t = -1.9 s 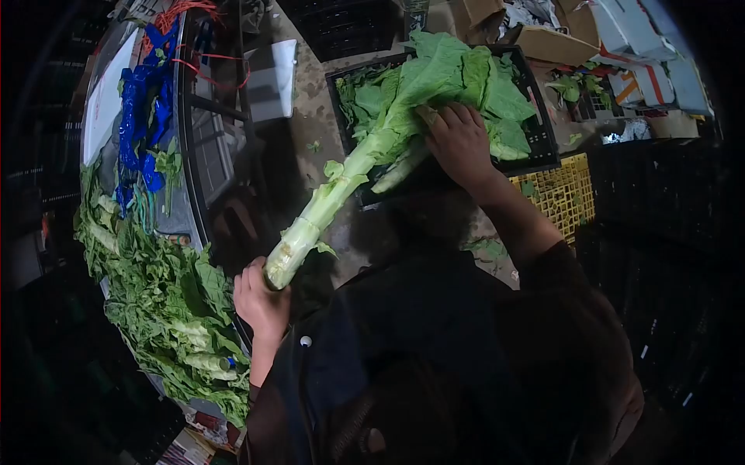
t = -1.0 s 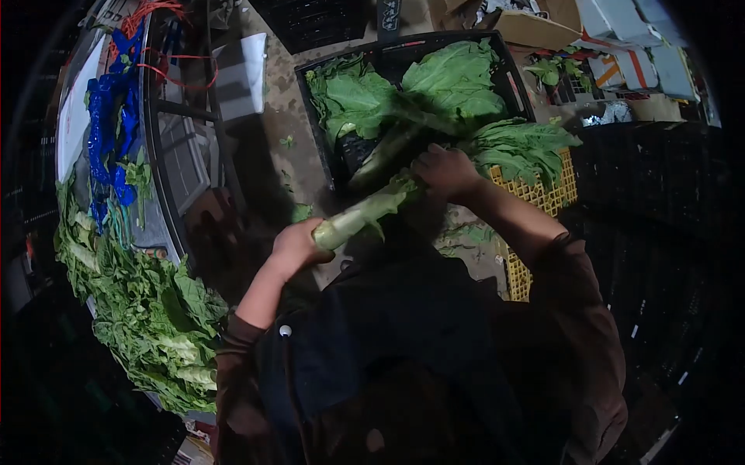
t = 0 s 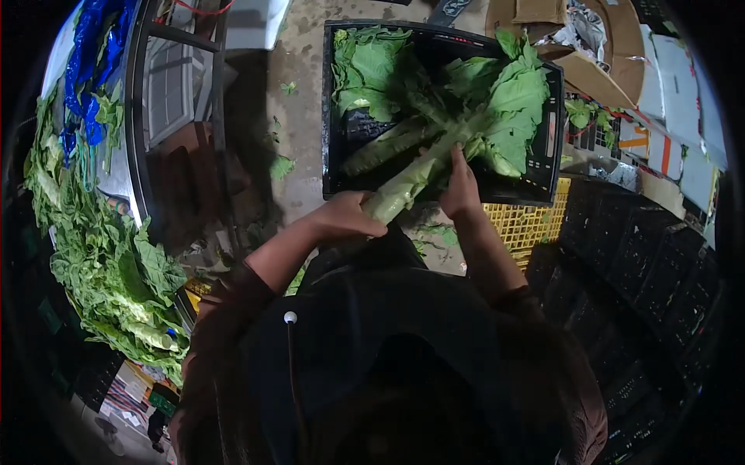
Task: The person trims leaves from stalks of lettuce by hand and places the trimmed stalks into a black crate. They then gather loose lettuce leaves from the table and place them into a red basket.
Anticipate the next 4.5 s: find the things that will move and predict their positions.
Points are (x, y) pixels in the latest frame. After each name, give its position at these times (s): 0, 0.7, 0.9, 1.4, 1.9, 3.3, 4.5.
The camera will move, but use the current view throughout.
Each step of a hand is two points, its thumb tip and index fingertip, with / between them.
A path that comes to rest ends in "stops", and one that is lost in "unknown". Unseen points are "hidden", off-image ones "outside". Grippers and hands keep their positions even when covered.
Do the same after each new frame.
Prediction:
leafy lettuce stalk: (445, 145) (483, 159) (460, 144) (435, 123) (424, 131) hidden hidden
leafy lettuce stalk: hidden hidden hidden hidden hidden (150, 386) (149, 350)
thick leafy lettuce stalk: hidden hidden hidden hidden hidden (136, 375) (128, 354)
left hand: (387, 232)/(383, 210) (344, 178)/(313, 143) (338, 180)/(313, 141) (336, 180)/(316, 139) (337, 180)/(315, 140) (199, 364)/(169, 341) (165, 338)/(164, 343)
right hand: (445, 148)/(437, 148) (501, 217)/(508, 191) (495, 185)/(494, 153) (467, 151)/(464, 137) (451, 151)/(451, 144) (159, 347)/(162, 339) (151, 354)/(146, 343)

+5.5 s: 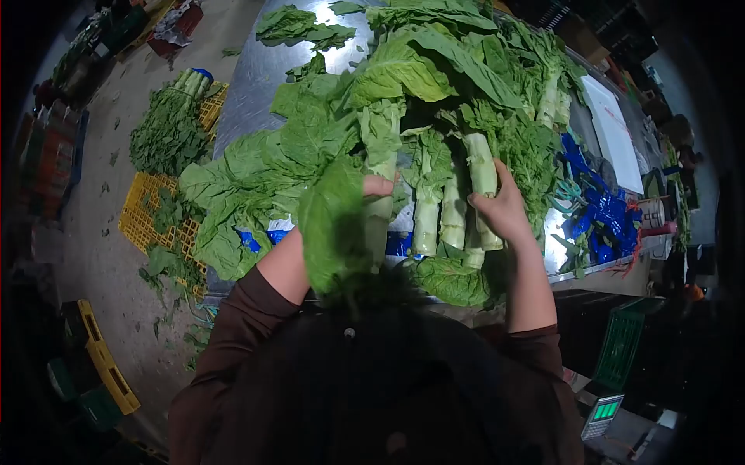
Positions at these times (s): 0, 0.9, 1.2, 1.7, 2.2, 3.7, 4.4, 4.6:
leafy lettuce stalk: (381, 151) (402, 110) (400, 99) (375, 105) (321, 81) (347, 69) (379, 66) (380, 66)
left hand: (379, 197)/(390, 186) (399, 200)/(364, 144) (404, 211)/(380, 154) (382, 200)/(358, 168) (347, 198)/(337, 170) (321, 245)/(324, 211) (310, 261)/(311, 221) (319, 258)/(319, 220)
right hand: (474, 196)/(493, 162) (390, 81)/(394, 64) (414, 61)/(401, 48) (440, 52)/(417, 45) (395, 185)/(400, 157) (361, 87)/(379, 78) (453, 14)/outside (391, 117)/(400, 105)

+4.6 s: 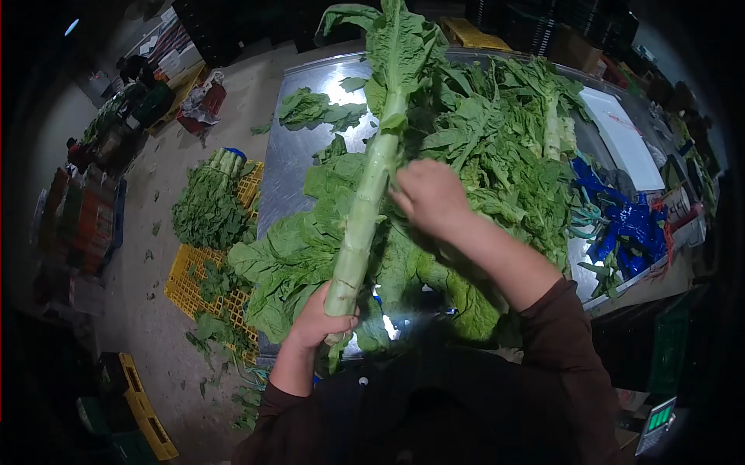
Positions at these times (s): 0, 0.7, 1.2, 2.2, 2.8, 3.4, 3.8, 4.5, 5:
leafy lettuce stalk: (381, 157) (406, 165) (529, 365) outside (549, 444) hidden hidden hidden hidden
thick leafy lettuce stalk: hidden hidden (501, 258) (501, 258) (501, 258) (501, 258) (501, 258) (466, 211) (435, 191)
left hand: (354, 320)/(352, 289) (363, 321)/(344, 290) (389, 362)/(412, 342) (495, 339)/(520, 314) (503, 339)/(516, 313) (510, 342)/(519, 318) (497, 334)/(497, 328) (383, 276)/(385, 252) (413, 269)/(409, 254)
right hand: (400, 196)/(405, 184) (380, 246)/(367, 227) (481, 377)/(479, 349) outside (546, 460)/(553, 457) (564, 419)/(570, 412) (542, 343)/(568, 316) (468, 244)/(465, 247) (460, 252)/(436, 243)

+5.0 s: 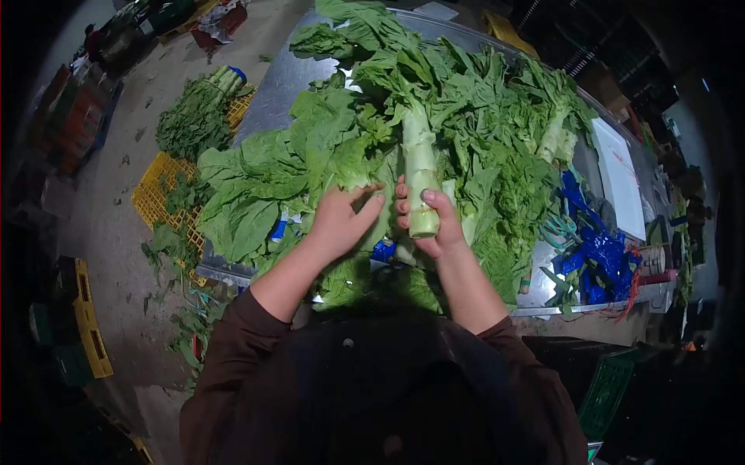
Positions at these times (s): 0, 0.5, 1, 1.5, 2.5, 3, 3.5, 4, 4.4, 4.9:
thick leafy lettuce stalk: (417, 130) (400, 108) (393, 128) (415, 125) (428, 131) (425, 114) (414, 121) (399, 121) (395, 123) (361, 78)
left hand: (374, 201)/(374, 187) (412, 192)/(402, 167) (386, 223)/(367, 188) (399, 219)/(380, 177) (403, 232)/(397, 192) (348, 219)/(405, 211) (387, 237)/(370, 199) (378, 228)/(384, 208) (381, 227)/(381, 206) (355, 195)/(333, 163)
right hand: (426, 193)/(403, 181) (409, 210)/(410, 181) (438, 117)/(389, 131) (443, 115)/(429, 102) (461, 136)/(436, 136) (426, 100)/(399, 100) (425, 103)/(413, 101) (442, 96)/(419, 90) (446, 114)/(435, 112) (399, 167)/(406, 184)

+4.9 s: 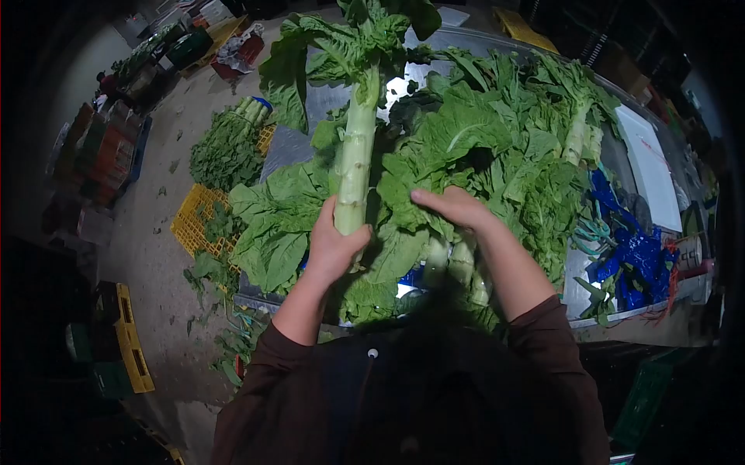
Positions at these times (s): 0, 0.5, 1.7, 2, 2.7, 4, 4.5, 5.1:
thick leafy lettuce stalk: (363, 110) (376, 126) (410, 136) (392, 172) (474, 225) outside outside outside
left hand: (369, 229)/(348, 198) (361, 257)/(338, 220) (363, 212)/(342, 179) (360, 194)/(348, 182) (297, 202)/(291, 168) (497, 352)/(527, 341) stops
right hand: (413, 196)/(425, 209) (411, 102)/(401, 68) (404, 192)/(396, 173) (389, 253)/(401, 215) (516, 291)/(522, 260) outside outside outside

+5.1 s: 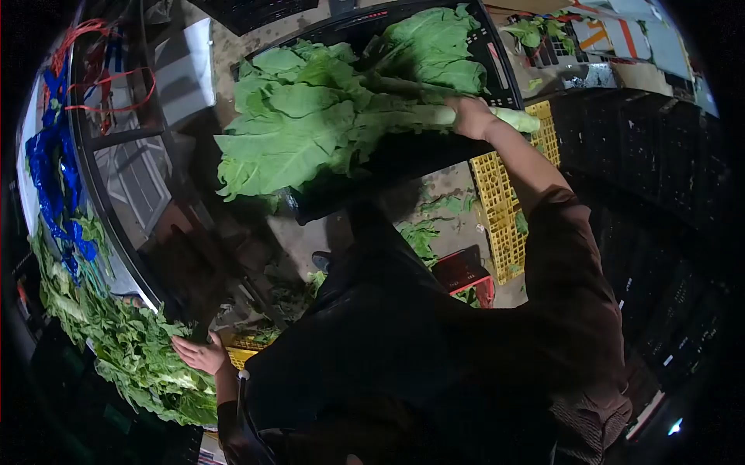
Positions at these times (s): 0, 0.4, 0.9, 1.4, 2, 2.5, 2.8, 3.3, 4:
thick leafy lettuce stalk: (390, 116) (392, 125) (365, 127) (372, 101) (406, 78) (398, 89) (396, 90) (391, 99) (391, 99)
right hand: (457, 125)/(442, 107) (439, 131)/(426, 115) (359, 140)/(344, 96) (351, 110)/(342, 67) (422, 22)/(434, 30) (409, 40)/(422, 60) (401, 56)/(432, 69) (425, 58)/(451, 45) (408, 33)/(438, 21)

